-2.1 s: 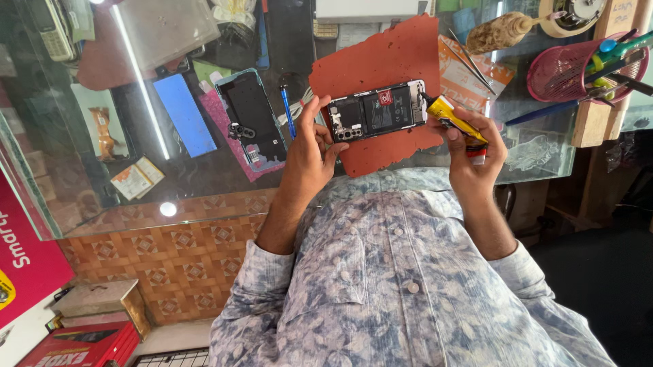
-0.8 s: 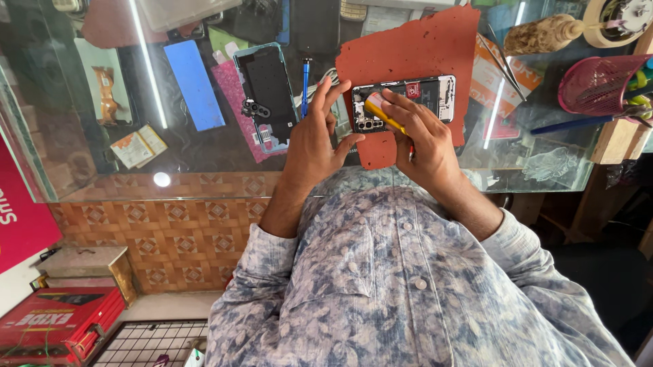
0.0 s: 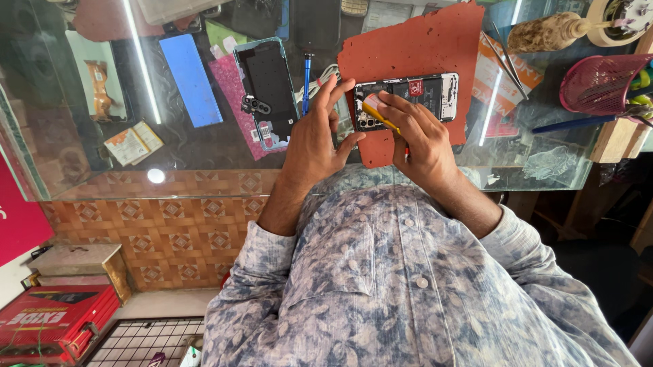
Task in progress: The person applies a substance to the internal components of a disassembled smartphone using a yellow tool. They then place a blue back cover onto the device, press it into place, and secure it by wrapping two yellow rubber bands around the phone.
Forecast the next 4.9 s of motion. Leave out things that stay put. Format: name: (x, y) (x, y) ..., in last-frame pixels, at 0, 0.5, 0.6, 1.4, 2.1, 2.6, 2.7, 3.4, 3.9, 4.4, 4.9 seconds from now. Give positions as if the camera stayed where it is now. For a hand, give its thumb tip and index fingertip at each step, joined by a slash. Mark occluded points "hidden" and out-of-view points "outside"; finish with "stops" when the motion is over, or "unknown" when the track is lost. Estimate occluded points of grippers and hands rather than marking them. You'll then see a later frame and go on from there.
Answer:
yellow glue tube: (385, 120) (384, 129) (384, 129) (385, 149) (402, 150) (415, 151) (418, 151) (437, 150) (461, 150) (477, 146) (490, 140)
left hand: (367, 137)/(329, 77) (364, 133)/(331, 77) (364, 132)/(331, 76) (365, 132)/(330, 76) (368, 138)/(335, 77) (368, 135)/(335, 76) (367, 135)/(336, 76) (367, 133)/(340, 75) (370, 134)/(342, 76) stops
right hand: (401, 128)/(383, 104) (405, 138)/(383, 114) (405, 139)/(383, 115) (406, 155)/(383, 133) (423, 161)/(407, 138) (433, 163)/(420, 140) (434, 162)/(423, 140) (452, 162)/(444, 140) (475, 161)/(470, 140) (489, 154)/(487, 138) (499, 144)/(499, 131)

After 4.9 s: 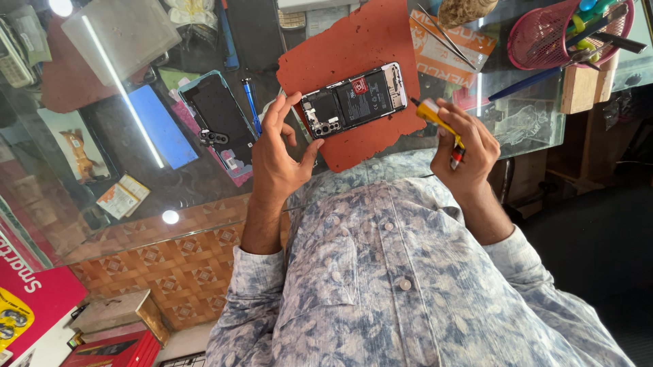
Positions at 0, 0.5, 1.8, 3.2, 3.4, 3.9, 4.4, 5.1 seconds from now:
yellow glue tube: (439, 121) (427, 91) (430, 117) (335, 125) (334, 123) (337, 121) (342, 118) (357, 114)
right hand: (448, 123)/(443, 112) (437, 92)/(429, 78) (445, 120)/(435, 107) (355, 131)/(333, 111) (355, 130)/(332, 111) (358, 129)/(335, 107) (365, 128)/(342, 104) (378, 120)/(356, 100)

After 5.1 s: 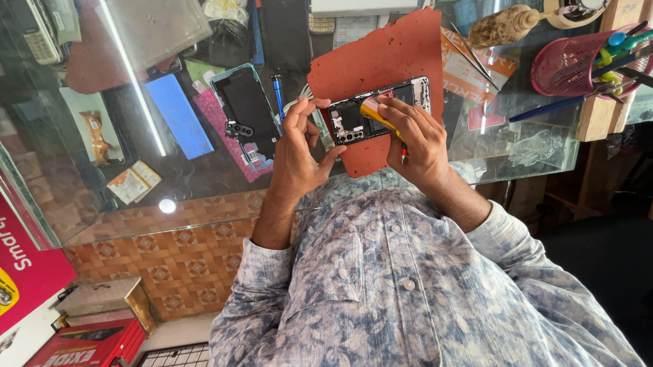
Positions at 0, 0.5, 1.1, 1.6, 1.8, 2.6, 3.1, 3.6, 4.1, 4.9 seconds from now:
yellow glue tube: (382, 119) (391, 116) (395, 117) (395, 116) (402, 114) (427, 108) (446, 104) (461, 106) (459, 128) (359, 163)
left hand: (348, 147)/(303, 98) (349, 146)/(303, 98) (349, 147)/(305, 98) (347, 146)/(306, 101) (346, 146)/(306, 101) (346, 144)/(307, 99) (347, 144)/(307, 100) (348, 145)/(310, 99) (349, 147)/(311, 93) (345, 151)/(362, 138)
right hand: (401, 127)/(384, 106) (408, 124)/(395, 103) (412, 125)/(399, 104) (416, 128)/(399, 102) (420, 123)/(405, 102) (439, 112)/(431, 93) (455, 104)/(451, 90) (470, 110)/(466, 92) (468, 130)/(464, 116) (379, 208)/(385, 178)

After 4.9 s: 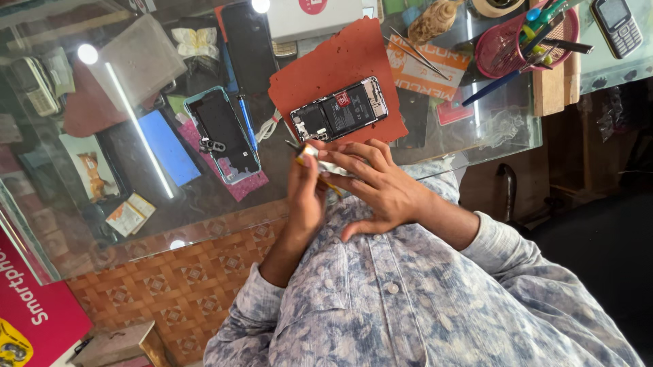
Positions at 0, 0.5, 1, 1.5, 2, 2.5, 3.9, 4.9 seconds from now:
yellow glue tube: (322, 166) (233, 179) (220, 148) (284, 163) (321, 155) (331, 143) (172, 235) (260, 175)
left hand: (307, 158)/(325, 144) (245, 164)/(228, 166) (229, 136)/(210, 136) (309, 144)/(291, 157) (363, 142)/(343, 145) (378, 124)/(358, 138) (173, 212)/(171, 227) (258, 164)/(247, 171)
right hand: (348, 206)/(346, 177) (377, 141)/(377, 143) (370, 155)/(368, 156) (378, 156)/(377, 153) (423, 130)/(425, 126) (438, 127)/(444, 125) (367, 138)/(374, 143) (443, 101)/(435, 107)

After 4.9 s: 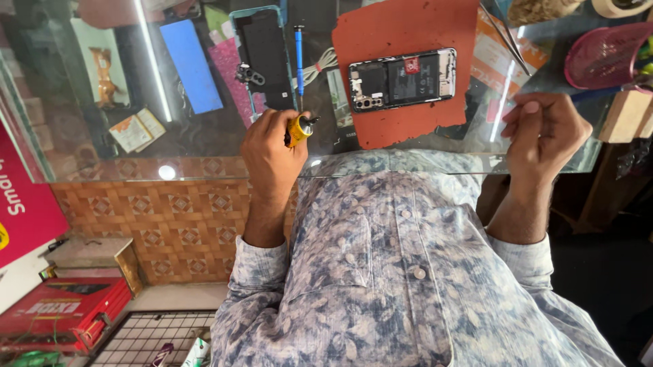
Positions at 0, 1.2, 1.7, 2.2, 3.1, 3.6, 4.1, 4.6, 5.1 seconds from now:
yellow glue tube: (300, 128) (205, 197) (338, 146) (530, 84) (535, 82) stops
camera lens cover: (251, 75) (251, 75) (251, 75) (251, 75) (251, 75) (252, 96) (254, 92) (359, 134) (376, 142)
left hand: (308, 115)/(294, 120) (234, 179)/(226, 181) (342, 177)/(333, 134) (395, 135)/(378, 74) (394, 136)/(371, 43) (261, 95)/(250, 77) (264, 90)/(243, 86) (360, 143)/(361, 123) (363, 160)/(361, 159)
right hand: (529, 103)/(516, 107) (510, 121)/(489, 124) (381, 188)/(380, 153) (528, 100)/(542, 93) (438, 126)/(495, 62) (443, 110)/(481, 59) (453, 106)/(486, 63) (392, 147)/(397, 128) (385, 159)/(388, 140)

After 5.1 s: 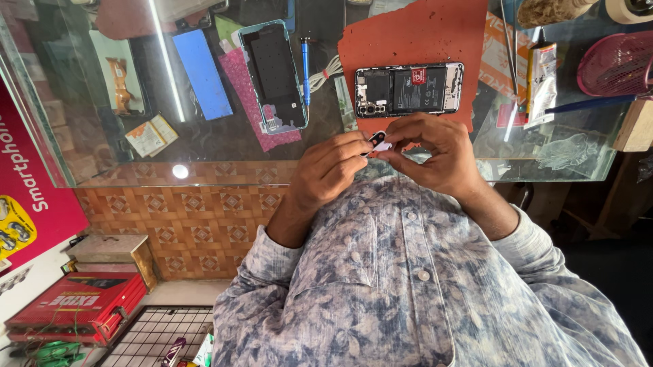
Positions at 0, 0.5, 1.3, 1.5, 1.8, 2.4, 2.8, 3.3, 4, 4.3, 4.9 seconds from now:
camera lens cover: (379, 141) (382, 127) (375, 128) (376, 115) (373, 107) (370, 106) (370, 106) (370, 105) (376, 108) stops
left hand: (364, 157)/(362, 157) (368, 138)/(368, 125) (359, 128)/(369, 129) (348, 123)/(360, 119) (341, 114)/(338, 110) (359, 120)/(360, 108) (364, 123)/(363, 109) (357, 133)/(367, 108) (277, 104)/(271, 79) (246, 99)/(218, 87) (293, 91)/(234, 65)
right hand: (386, 157)/(390, 138) (396, 132)/(403, 127) (381, 140)/(378, 124) (383, 127)/(380, 110) (381, 117)/(378, 104) (376, 113)/(380, 108) (376, 114)/(383, 111) (377, 116)/(382, 110) (397, 104)/(390, 100) (468, 83)/(451, 81) (472, 95)/(460, 94)

